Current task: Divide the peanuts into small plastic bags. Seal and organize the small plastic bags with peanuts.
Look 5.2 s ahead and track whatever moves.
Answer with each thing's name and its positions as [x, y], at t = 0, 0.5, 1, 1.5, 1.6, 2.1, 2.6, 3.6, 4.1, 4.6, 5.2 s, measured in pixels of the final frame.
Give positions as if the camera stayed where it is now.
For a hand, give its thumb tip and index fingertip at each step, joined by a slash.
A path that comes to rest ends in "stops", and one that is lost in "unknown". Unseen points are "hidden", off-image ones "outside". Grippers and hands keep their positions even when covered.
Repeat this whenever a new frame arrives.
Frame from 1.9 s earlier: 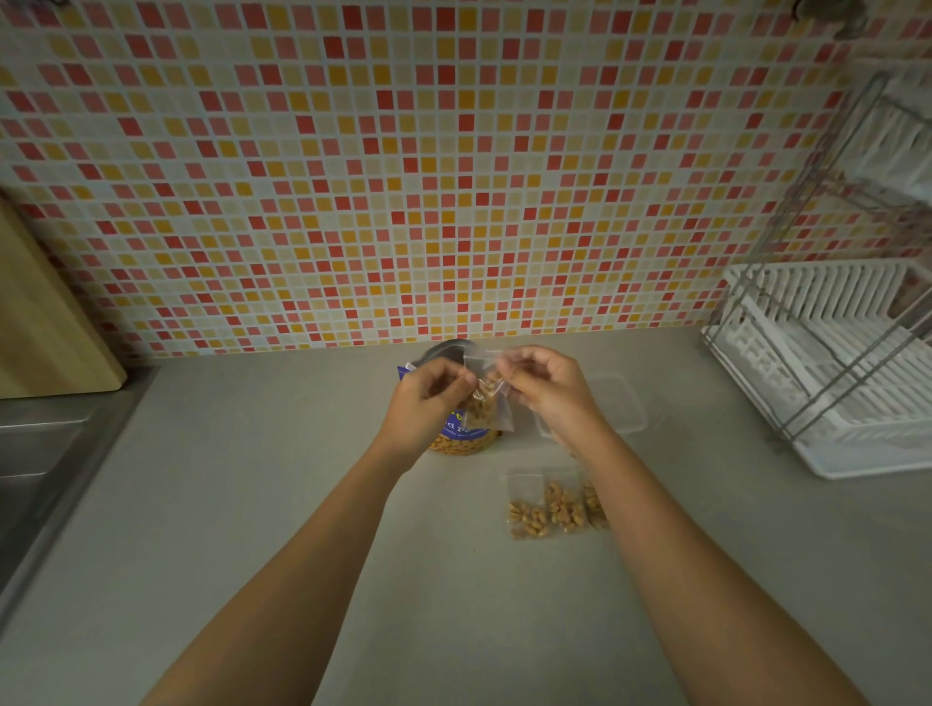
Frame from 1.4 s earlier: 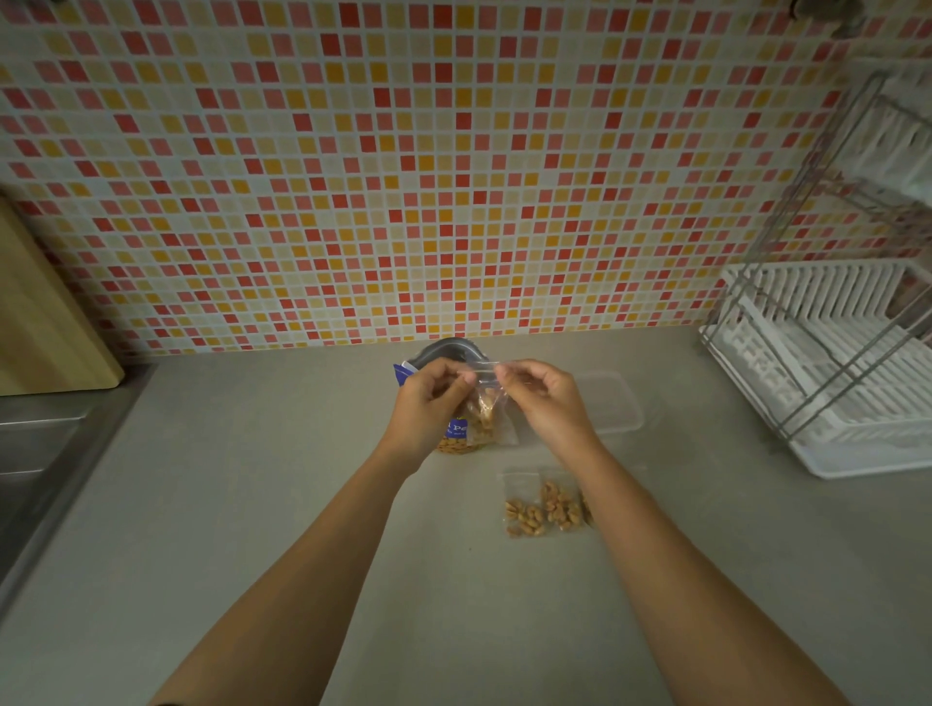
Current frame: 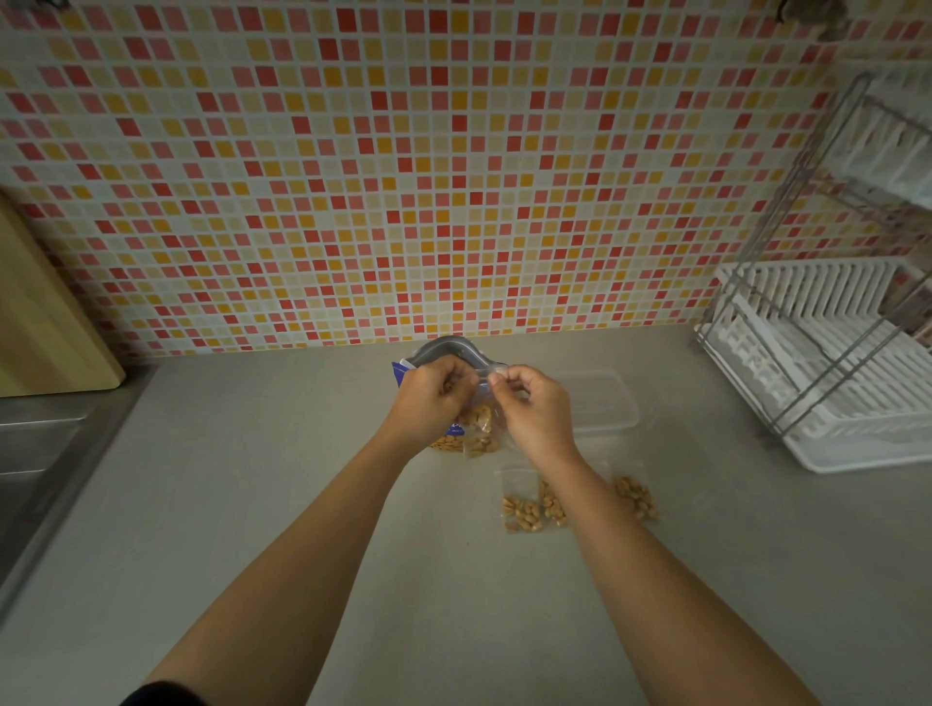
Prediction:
white plastic spoon: hidden hidden [425, 376] [425, 376] [425, 376] [425, 376] [449, 369] [378, 465] stops
small clear bag of peanuts: [482, 416] [488, 411] [473, 495] stops
left hand: [472, 373]/[473, 384] [478, 375]/[478, 372] [469, 478]/[466, 468] [463, 485]/[450, 470] [440, 464]/[434, 452] [418, 348]/[418, 339] [421, 340]/[420, 348] [369, 508]/[374, 504] [378, 459]/[362, 453] [415, 371]/[419, 355] [462, 363]/[459, 337]
right hand: [492, 372]/[489, 378] [493, 377]/[499, 363] [488, 485]/[480, 468] [488, 490]/[481, 468] [490, 479]/[485, 460] [497, 365]/[506, 345] [492, 364]/[497, 355] [494, 369]/[498, 357] [495, 368]/[498, 355] [503, 376]/[505, 367] [510, 367]/[510, 365]

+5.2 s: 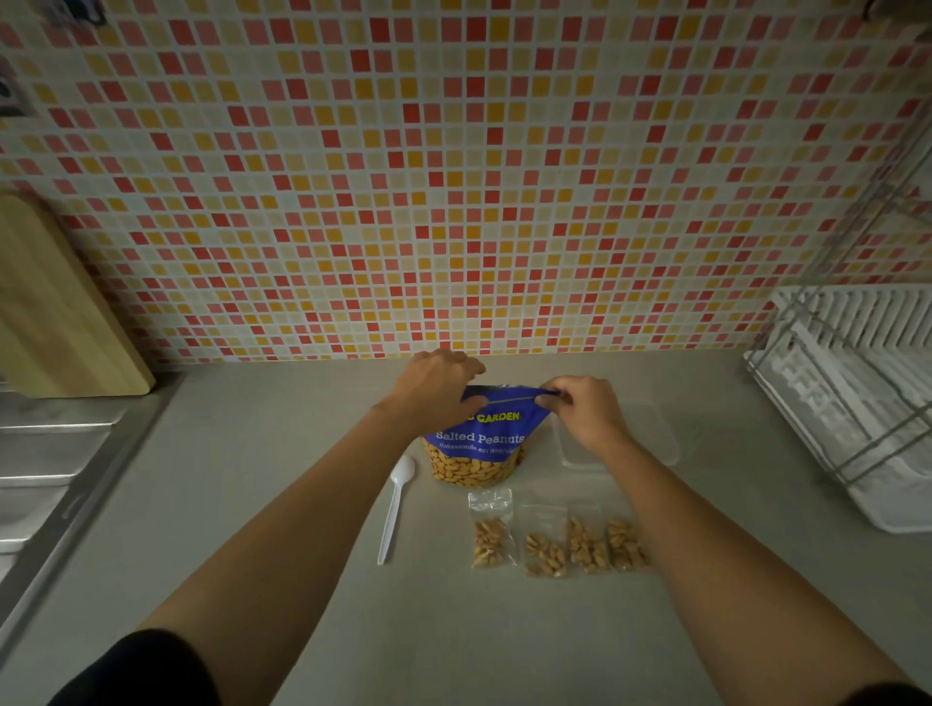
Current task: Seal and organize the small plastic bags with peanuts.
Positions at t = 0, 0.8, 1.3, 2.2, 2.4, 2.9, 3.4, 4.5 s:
blue salted peanuts pouch: [479, 435] [475, 434] [469, 432] [468, 366] [468, 348] stops
left hand: [487, 393]/[484, 363] [458, 387]/[450, 383] [413, 389]/[414, 385] [454, 370]/[425, 361] [454, 351]/[427, 343] [456, 465]/[449, 452] [469, 501]/[471, 503] [462, 489]/[463, 498]
right hand: [539, 397]/[539, 394] [535, 396]/[538, 397] [531, 392]/[536, 393] [483, 364]/[495, 359] [482, 347]/[493, 345] [507, 460]/[508, 444] [509, 490]/[506, 488] [498, 487]/[496, 494]

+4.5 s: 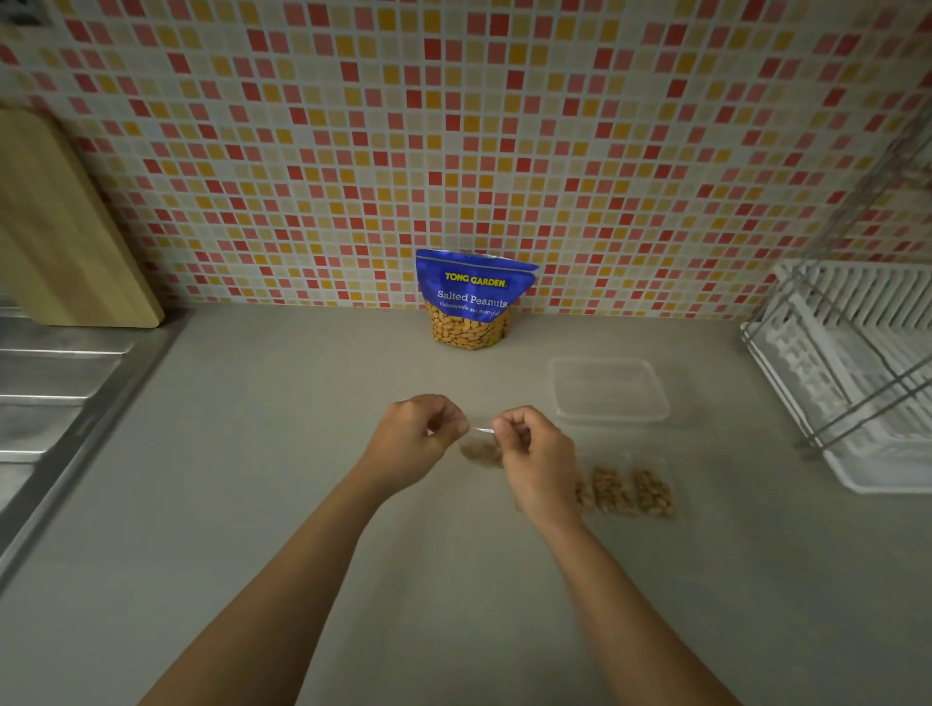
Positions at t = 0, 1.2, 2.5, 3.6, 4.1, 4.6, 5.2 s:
small clear bag of peanuts: [482, 445] [440, 489] stops
small clear bag of peanuts: [534, 489] [534, 489] [519, 455] [484, 483] [490, 492] [480, 497] [480, 497]
small clear bag of peanuts: [582, 491] [582, 491] [582, 491] [582, 491] [579, 486] [575, 481] [568, 451]
left hand: [462, 419]/[463, 427] [431, 477]/[412, 479] [521, 431]/[520, 433] [464, 500]/[460, 495] [489, 473]/[479, 469] [553, 448]/[547, 444] [553, 440]/[553, 446]
right hand: [497, 419]/[494, 425] [464, 453]/[470, 455] [528, 430]/[527, 432] [500, 454]/[499, 458] [532, 460]/[531, 458] [591, 461]/[585, 447] [577, 445]/[582, 441]

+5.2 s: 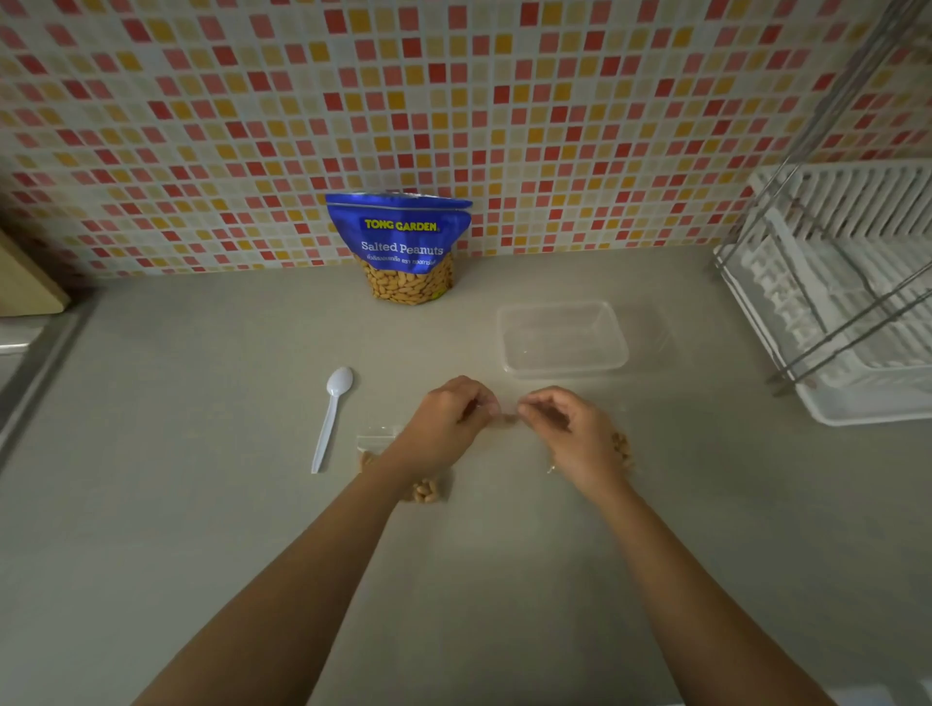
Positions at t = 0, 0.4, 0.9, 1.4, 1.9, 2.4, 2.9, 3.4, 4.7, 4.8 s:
small clear bag of peanuts: [505, 416] [448, 422] [435, 428] [459, 459] [478, 464] [453, 469] stops
small clear bag of peanuts: [573, 443] [573, 443] [573, 443] [573, 443] [569, 442] [564, 442] [522, 412] [485, 425] [506, 469] [487, 471]
left hand: [489, 405]/[490, 411] [437, 403]/[440, 406] [404, 401]/[399, 408] [444, 461]/[433, 454] [478, 434]/[469, 425] [534, 404]/[536, 403] [513, 393]/[515, 387] [465, 397]/[460, 404] [518, 434]/[511, 415] [547, 432]/[540, 414]
right hand: [516, 409]/[519, 405] [453, 404]/[450, 409] [449, 392]/[448, 402] [473, 420]/[476, 422] [537, 421]/[530, 406] [584, 412]/[574, 402] [528, 391]/[529, 389] [502, 396]/[500, 399] [585, 420]/[586, 404] [616, 423]/[625, 405]

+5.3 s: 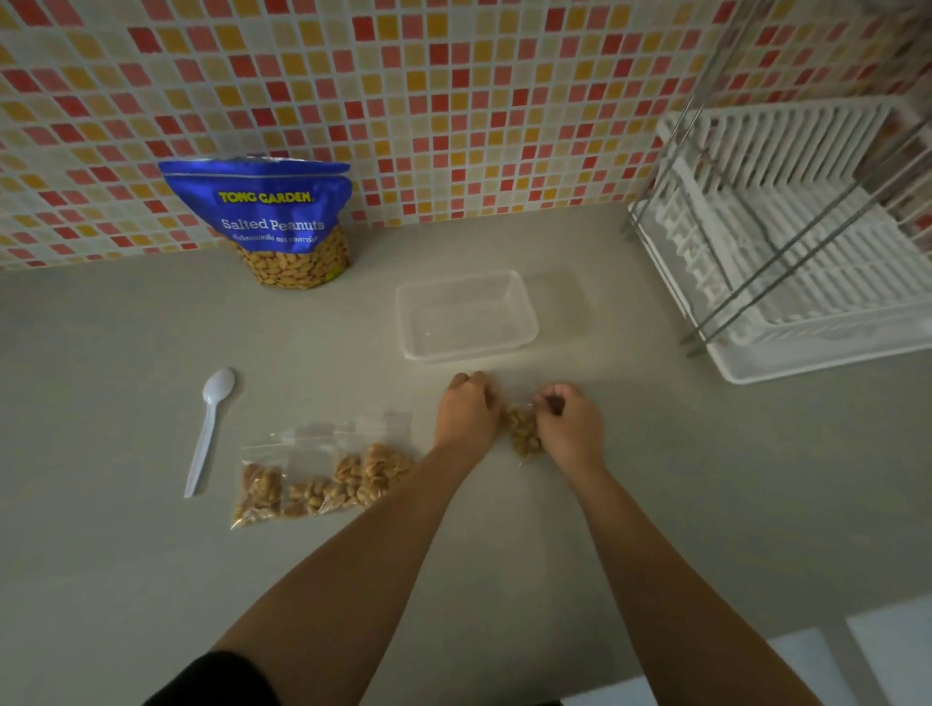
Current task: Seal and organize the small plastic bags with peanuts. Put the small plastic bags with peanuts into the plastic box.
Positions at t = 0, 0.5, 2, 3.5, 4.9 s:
clear plastic box: [466, 316] [466, 316] [466, 316] [301, 361] [293, 363]
clear plastic lid: [467, 311] [467, 311] [467, 311] [275, 331] [260, 305]
small clear bag of peanuts: [523, 426] [454, 436] [428, 457] stops
left hand: [494, 396]/[489, 394] [452, 391]/[452, 395] [391, 379]/[384, 367] [223, 377]/[221, 360] [207, 388]/[202, 359]
right hand: [539, 397]/[539, 396] [465, 390]/[461, 391] [508, 364]/[522, 338] [329, 334]/[352, 308] [349, 306]/[358, 308]

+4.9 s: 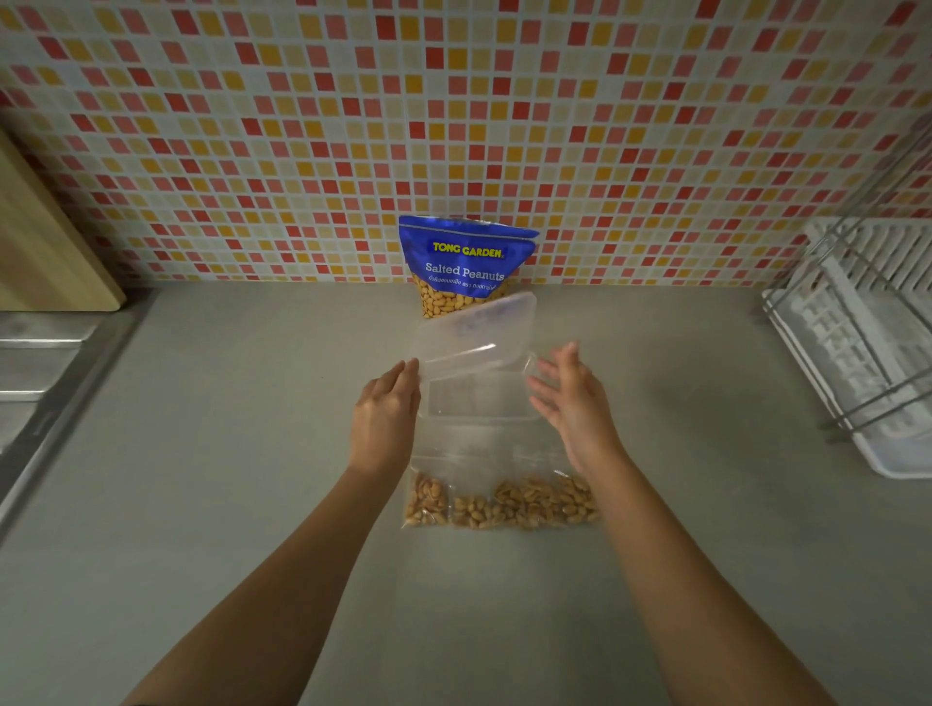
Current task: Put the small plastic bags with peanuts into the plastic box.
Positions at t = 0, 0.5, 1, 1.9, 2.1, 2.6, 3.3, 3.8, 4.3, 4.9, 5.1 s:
clear plastic lid: [475, 336] [610, 341] [609, 381] stops
small clear bag of peanuts: [427, 493] [427, 493] [427, 493] [427, 493] [427, 493] [427, 493] [427, 493] [428, 495] [446, 386] stops
small clear bag of peanuts: [539, 496] [539, 496] [539, 496] [539, 496] [539, 496] [539, 496] [539, 496] [549, 493] [486, 377] [485, 388] [485, 388]
small clear bag of peanuts: [577, 495] [577, 495] [577, 495] [581, 409] [511, 371] [495, 380] [504, 391] stops
left hand: [408, 398]/[408, 373] [422, 372]/[406, 344] [413, 387]/[416, 380] [415, 387]/[412, 364] [412, 387]/[411, 366] [406, 393]/[413, 383] [420, 457]/[411, 444] [433, 495]/[424, 476] [431, 380]/[431, 365] [452, 475]/[445, 452] [454, 490]/[456, 464]
right hand: [557, 348]/[545, 350] [636, 372]/[664, 353] [652, 390]/[677, 383] [597, 382]/[608, 379] [520, 350]/[517, 349] [507, 385]/[507, 377] [539, 451]/[553, 434] [540, 502]/[550, 477] [484, 384]/[491, 370] [505, 483]/[525, 457] [501, 499]/[519, 471]

